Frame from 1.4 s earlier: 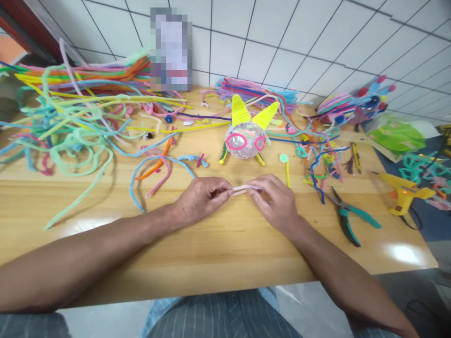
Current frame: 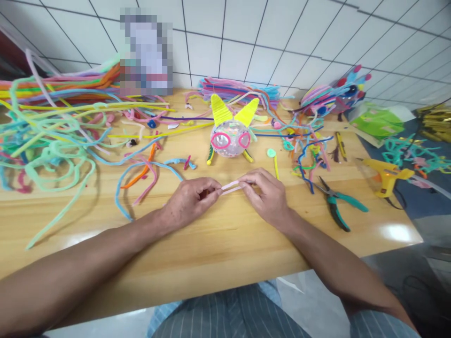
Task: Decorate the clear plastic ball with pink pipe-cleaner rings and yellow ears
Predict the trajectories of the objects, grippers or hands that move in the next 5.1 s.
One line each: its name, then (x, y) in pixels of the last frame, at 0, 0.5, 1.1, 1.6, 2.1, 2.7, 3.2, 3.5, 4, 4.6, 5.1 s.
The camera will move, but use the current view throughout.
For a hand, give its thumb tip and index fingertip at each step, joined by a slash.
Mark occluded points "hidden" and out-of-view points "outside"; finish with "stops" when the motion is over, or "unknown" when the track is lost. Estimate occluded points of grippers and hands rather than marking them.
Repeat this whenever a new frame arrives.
light pink pipe cleaner: (232, 184) (230, 187) (230, 183) (227, 190) stops
right hand: (244, 181)/(239, 184) (239, 185)/(235, 188) (240, 184)/(238, 187) (232, 193)/(230, 197) stops

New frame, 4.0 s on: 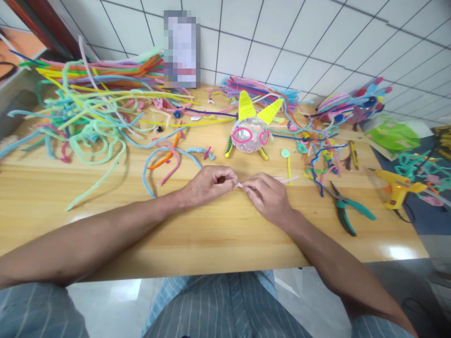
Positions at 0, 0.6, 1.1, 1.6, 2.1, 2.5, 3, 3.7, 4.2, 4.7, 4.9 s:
light pink pipe cleaner: (240, 185) (242, 184) (241, 185) (241, 182) (240, 186) (239, 179) (240, 177) (247, 176) stops
right hand: (246, 186)/(241, 188) (247, 185)/(244, 187) (245, 186)/(242, 189) (249, 183)/(244, 183) (245, 185)/(243, 185) (251, 180)/(246, 179) (252, 178)/(246, 176) (259, 175)/(251, 175) (255, 176)/(250, 176) stops

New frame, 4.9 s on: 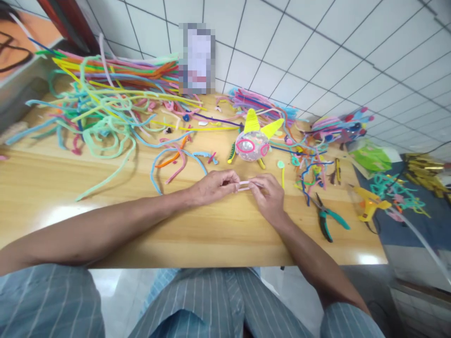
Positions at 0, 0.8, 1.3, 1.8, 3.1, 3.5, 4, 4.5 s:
clear plastic ball with yellow ears and pink rings: (252, 146) (252, 146) (252, 146) (254, 146) (261, 154) stops
light pink pipe cleaner: (245, 183) (275, 159) (275, 143) (271, 142) (274, 155) (267, 158) stops
left hand: (239, 187)/(235, 190) (241, 180)/(236, 178) (241, 166)/(229, 143) (250, 160)/(243, 135) (257, 171)/(260, 142) (257, 169)/(263, 143) stops
right hand: (250, 183)/(247, 182) (280, 161)/(280, 162) (279, 145)/(276, 147) (274, 145)/(273, 147) (283, 154)/(273, 157) (272, 155)/(265, 158) stops

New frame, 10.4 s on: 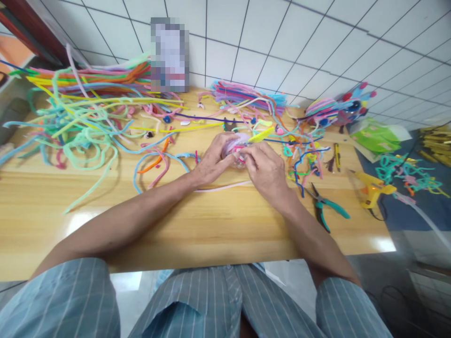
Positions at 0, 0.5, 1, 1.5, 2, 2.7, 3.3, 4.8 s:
clear plastic ball with yellow ears and pink rings: (237, 150) (237, 150) (237, 150) (239, 151) (240, 154) (240, 161) (241, 159) (241, 154)
light pink pipe cleaner: (244, 151) (244, 151) (243, 151) (255, 142) (271, 163) (267, 172) (259, 163) (263, 166)
left hand: (238, 155)/(241, 138) (240, 158)/(239, 138) (240, 158)/(238, 138) (240, 159)/(237, 137) (243, 169)/(237, 135) (244, 177)/(238, 146) (245, 175)/(238, 140) (248, 171)/(246, 174)
right hand: (247, 153)/(238, 154) (249, 153)/(239, 153) (248, 153)/(241, 151) (264, 144)/(256, 142) (264, 156)/(265, 158) (260, 160)/(260, 162) (262, 162)/(257, 162) (281, 162)/(278, 163)

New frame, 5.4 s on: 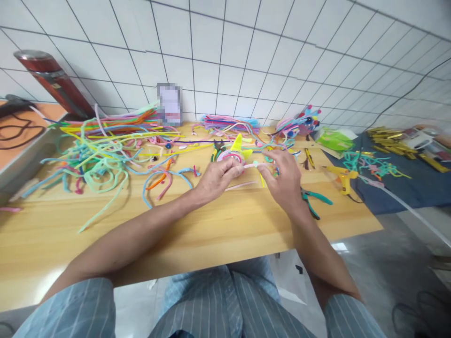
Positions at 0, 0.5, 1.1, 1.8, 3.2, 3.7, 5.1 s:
clear plastic ball with yellow ears and pink rings: (230, 161) (230, 161) (230, 161) (229, 162) (238, 171) stops
light pink pipe cleaner: (253, 165) (253, 167) (276, 158) (259, 139) (277, 152) (276, 153) hidden
left hand: (242, 167)/(240, 176) (248, 167)/(239, 178) (254, 180)/(239, 189) (235, 173)/(223, 156) (241, 182)/(237, 161) (240, 183)/(245, 163) (243, 184)/(239, 161)
right hand: (259, 167)/(257, 158) (255, 184)/(253, 176) (253, 172)/(257, 177) (247, 156)/(244, 158) (246, 164)/(247, 167) (247, 164)/(248, 169) (325, 169)/(338, 179)

